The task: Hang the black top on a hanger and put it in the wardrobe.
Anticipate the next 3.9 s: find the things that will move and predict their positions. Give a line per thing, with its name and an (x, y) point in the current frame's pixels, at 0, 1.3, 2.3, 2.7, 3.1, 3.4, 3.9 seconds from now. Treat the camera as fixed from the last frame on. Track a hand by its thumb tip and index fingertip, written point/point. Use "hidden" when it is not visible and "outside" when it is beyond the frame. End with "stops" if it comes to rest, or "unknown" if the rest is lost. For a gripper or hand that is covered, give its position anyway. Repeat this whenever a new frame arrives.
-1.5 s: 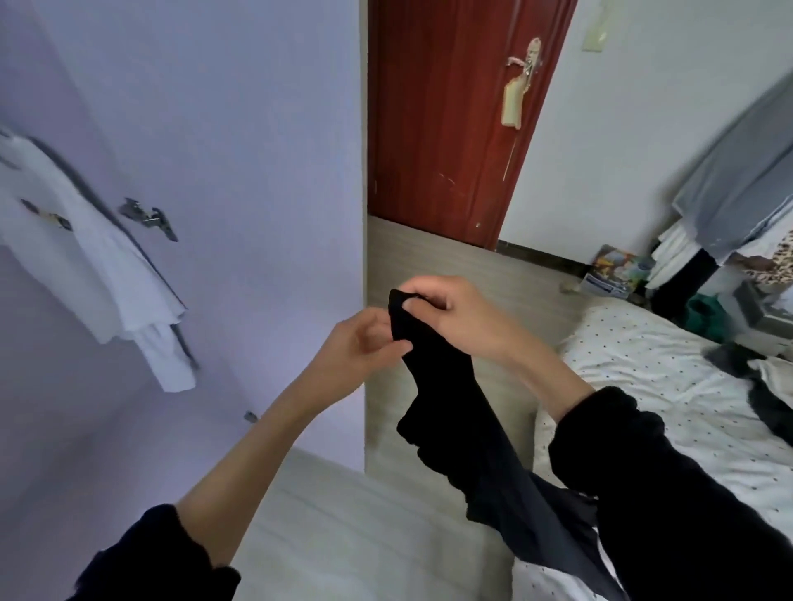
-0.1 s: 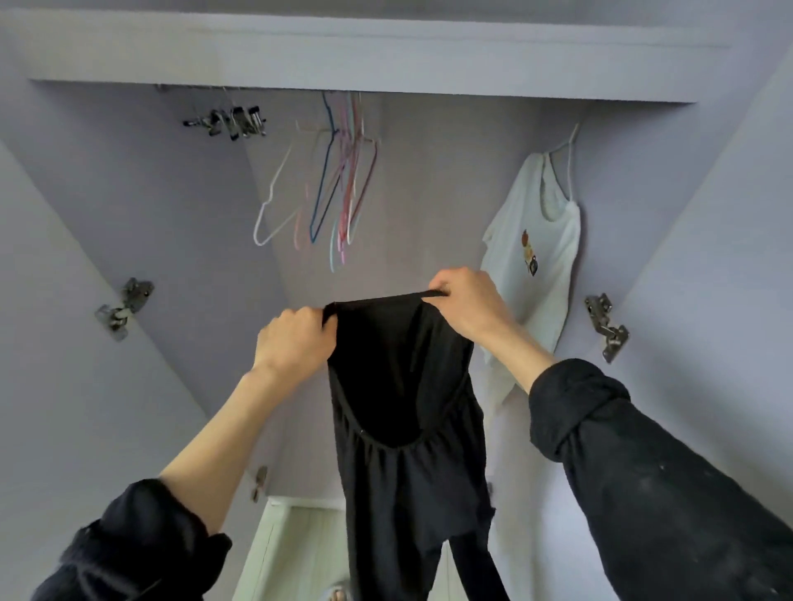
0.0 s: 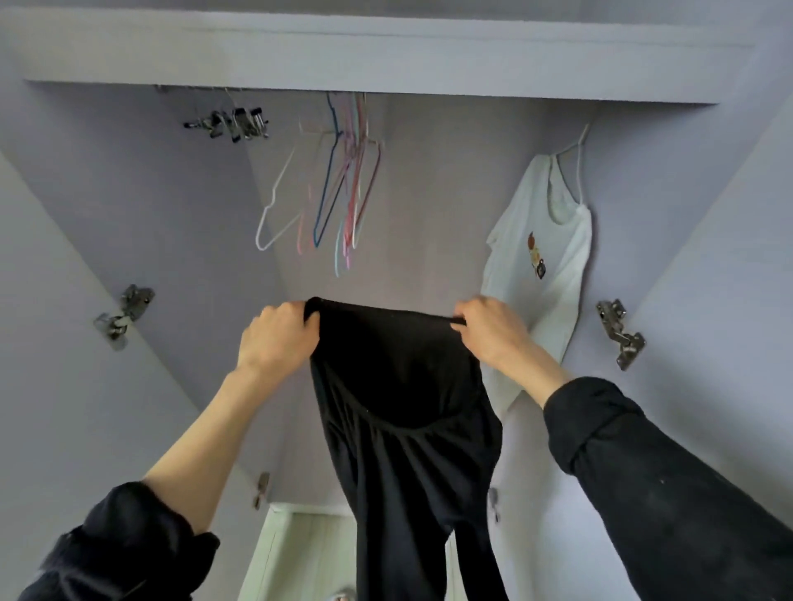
black long-sleeved top: (409, 446) (290, 350) (316, 349) (348, 360) (348, 383) (345, 386) (345, 371)
white wire hanger: (359, 188) (342, 175) (429, 230) (491, 285) (474, 312) (463, 321) (454, 281)
left hand: (305, 308)/(303, 317) (273, 260)/(266, 260) (291, 280)/(293, 280) (318, 302)/(322, 298) (337, 312)/(341, 311) (339, 313)/(344, 314) (333, 305)/(341, 308)
right hand: (455, 317)/(460, 317) (365, 197)/(357, 211) (430, 267)/(433, 270) (510, 295)/(502, 317) (482, 309)/(477, 289) (464, 291)/(469, 320) (479, 305)/(485, 313)

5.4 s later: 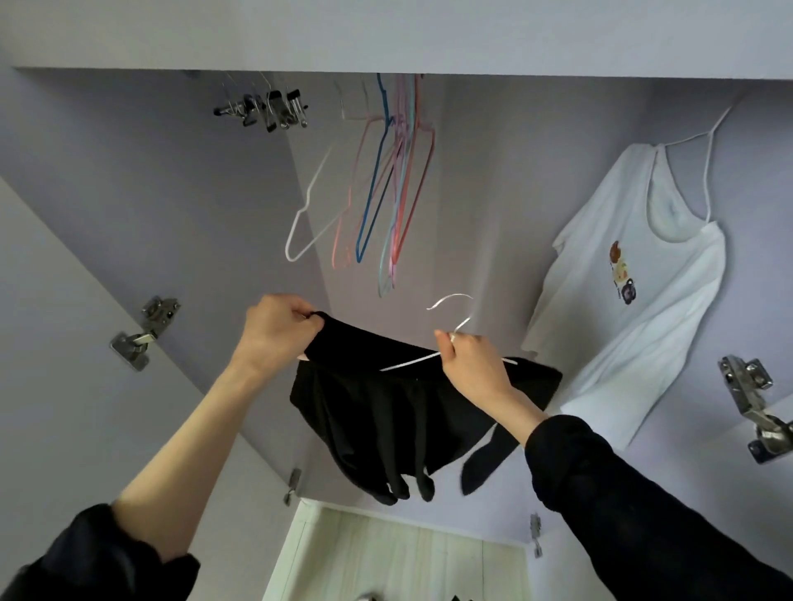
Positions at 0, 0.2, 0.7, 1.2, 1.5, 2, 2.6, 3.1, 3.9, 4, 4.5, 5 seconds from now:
black long-sleeved top: (403, 409) (418, 415) (388, 415) (384, 402) (394, 395) (395, 386) (474, 426) (509, 457) (578, 330) (582, 318) (589, 304) (594, 316)
white wire hanger: (440, 356) (428, 347) (404, 324) (369, 306) (365, 301) (407, 292) (496, 329) (574, 344) (641, 199) (647, 185) (687, 172) (703, 167)
left hand: (314, 318)/(320, 324) (353, 344)/(352, 345) (321, 328)/(327, 324) (283, 316)/(291, 311) (281, 312)/(286, 308) (332, 308)/(341, 304) (420, 326)/(431, 327) (483, 302)/(497, 289) (484, 173)/(568, 57) (482, 169)/(569, 55) (479, 168)/(573, 51) (532, 229)/(578, 146)
right hand: (440, 328)/(455, 360) (427, 304)/(449, 338) (484, 323)/(481, 314) (514, 312)/(510, 307) (535, 298)/(532, 316) (529, 288)/(533, 276) (579, 337)/(579, 338) (609, 357)/(577, 350) (643, 197)/(626, 178) (649, 184)/(636, 165) (691, 170)/(690, 155) (724, 212)/(714, 184)

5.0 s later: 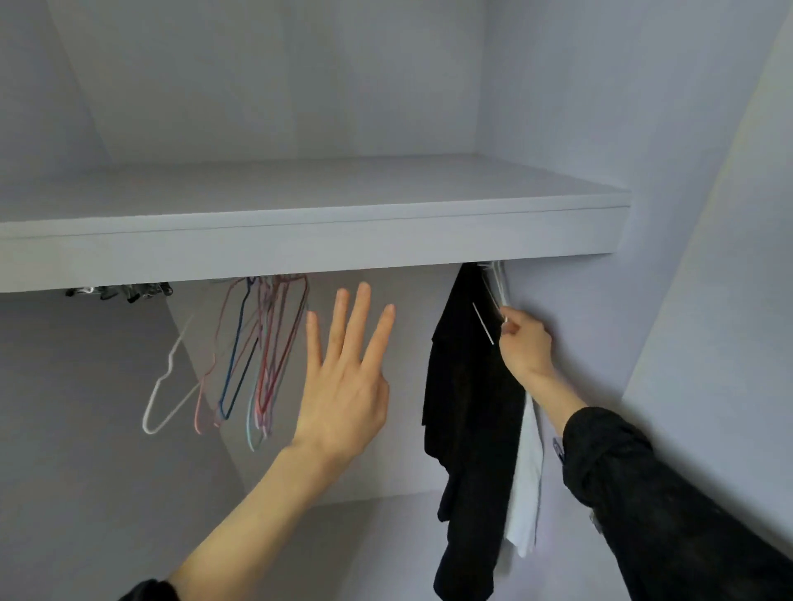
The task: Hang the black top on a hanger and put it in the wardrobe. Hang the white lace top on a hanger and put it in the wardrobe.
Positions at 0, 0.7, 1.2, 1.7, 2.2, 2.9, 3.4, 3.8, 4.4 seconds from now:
black long-sleeved top: (473, 415) (482, 373) stops
left hand: (364, 373)/(381, 308) outside unknown

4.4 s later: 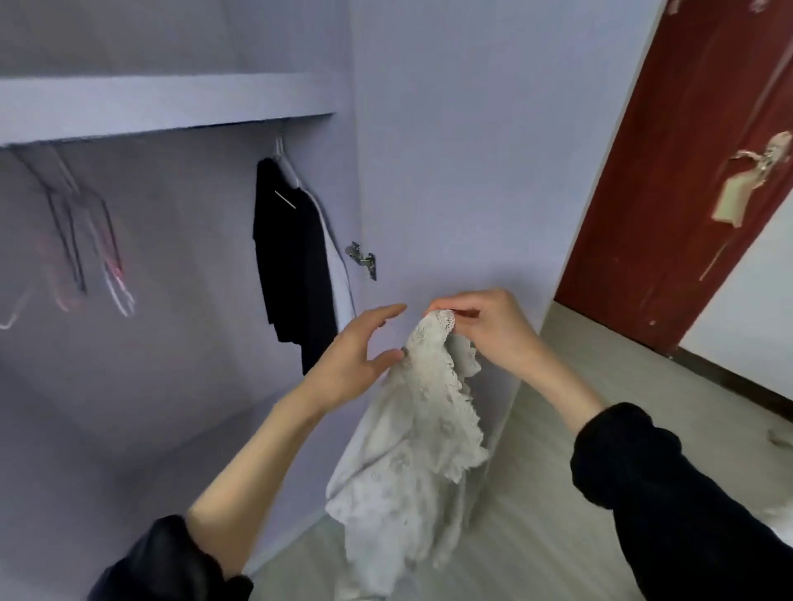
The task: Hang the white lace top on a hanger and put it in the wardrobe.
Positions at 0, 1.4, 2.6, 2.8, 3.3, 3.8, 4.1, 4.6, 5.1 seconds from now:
white lace top: (409, 452) (265, 397) (189, 325) (187, 327) (153, 375) (98, 399) (105, 402) (150, 376) (169, 381)
coral pink hanger: (109, 235) (109, 235) (109, 235) (109, 235) (109, 235) (112, 231) (136, 224) (175, 216) (189, 239)
left hand: (405, 346)/(408, 306) (182, 316)/(176, 325) (80, 316)/(65, 292) (66, 305)/(43, 294) (59, 318)/(57, 329) (37, 323)/(43, 325) (54, 319)/(61, 330) (84, 312)/(94, 318) (111, 313)/(116, 318)
right hand: (439, 321)/(420, 313) (254, 290)/(265, 296) (217, 248)/(204, 244) (211, 252)/(201, 247) (170, 297)/(155, 296) (114, 241)/(101, 241) (154, 230)/(138, 223) (187, 227)/(172, 213) (204, 241)/(209, 242)

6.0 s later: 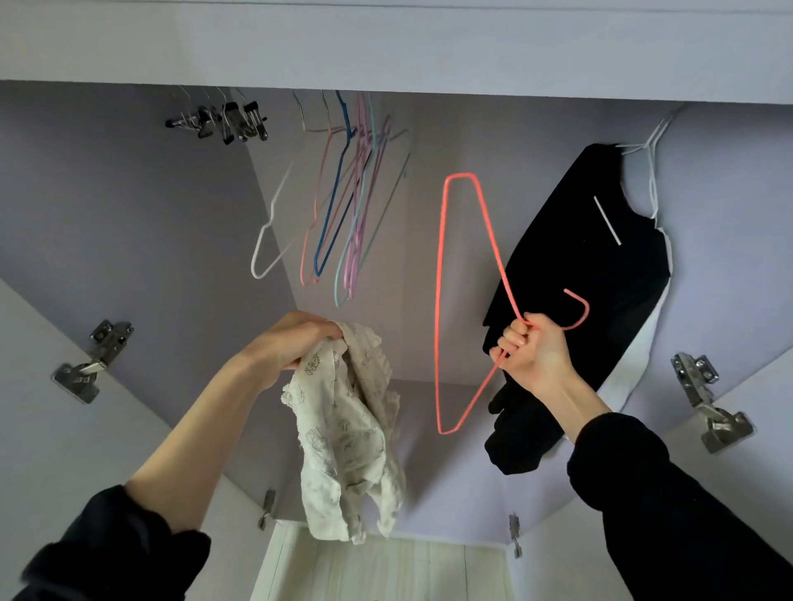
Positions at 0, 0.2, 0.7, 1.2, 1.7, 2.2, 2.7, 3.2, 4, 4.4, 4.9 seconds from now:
white lace top: (347, 434) (344, 436) (328, 426) (319, 425) (329, 414) (325, 411) (338, 390) (365, 387) (366, 376) (392, 358) (387, 369)
coral pink hanger: (477, 310) (444, 362) (459, 361) (397, 357) (395, 366) (382, 362) (343, 308) (377, 318) (379, 288) (400, 281) (405, 279)
left hand: (341, 336)/(341, 347) (334, 318)/(335, 334) (314, 318)/(297, 327) (369, 313)/(356, 340) (343, 324)/(343, 322) (336, 317)/(339, 318) (277, 289)/(278, 284) (314, 294)/(313, 291) (312, 272)/(312, 290) (333, 268)/(326, 281) (315, 272)/(322, 263)
right hand: (521, 319)/(528, 333) (484, 327)/(495, 340) (486, 320)/(493, 340) (411, 301)/(405, 341) (394, 364)/(378, 355) (397, 339)/(393, 329) (490, 307)/(489, 293) (470, 291)/(463, 300) (468, 278)/(462, 278) (486, 285)/(478, 287) (501, 293)/(503, 293)

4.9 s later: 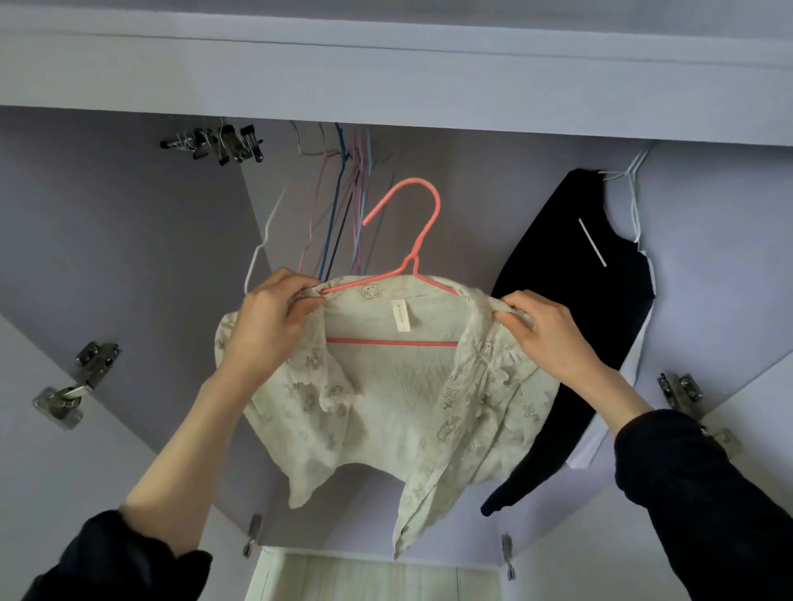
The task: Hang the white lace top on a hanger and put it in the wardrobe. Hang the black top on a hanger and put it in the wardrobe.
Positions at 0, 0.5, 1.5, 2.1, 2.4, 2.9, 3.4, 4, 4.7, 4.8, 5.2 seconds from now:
white lace top: (384, 390) (382, 402) (463, 438) (554, 434) (547, 381) (547, 329) (556, 316) (582, 341) (582, 341) (582, 341) hidden
coral pink hanger: (403, 301) (409, 309) (494, 346) (550, 323) (566, 254) (575, 195) (584, 217) (611, 193) hidden hidden hidden
left hand: (313, 294)/(319, 285) (345, 298)/(356, 285) (405, 331)/(414, 309) (446, 223)/(501, 143) (446, 209)/(508, 115) (445, 209)/(521, 109) (445, 210)/(520, 113) (506, 298)/(528, 234) unknown
right hand: (495, 313)/(497, 314) (486, 317)/(478, 319) (509, 333)/(506, 342) (548, 324)/(545, 324) (560, 268)/(554, 255) (585, 186)/(583, 175) (620, 190)/(620, 192) (647, 273)/(654, 257) unknown

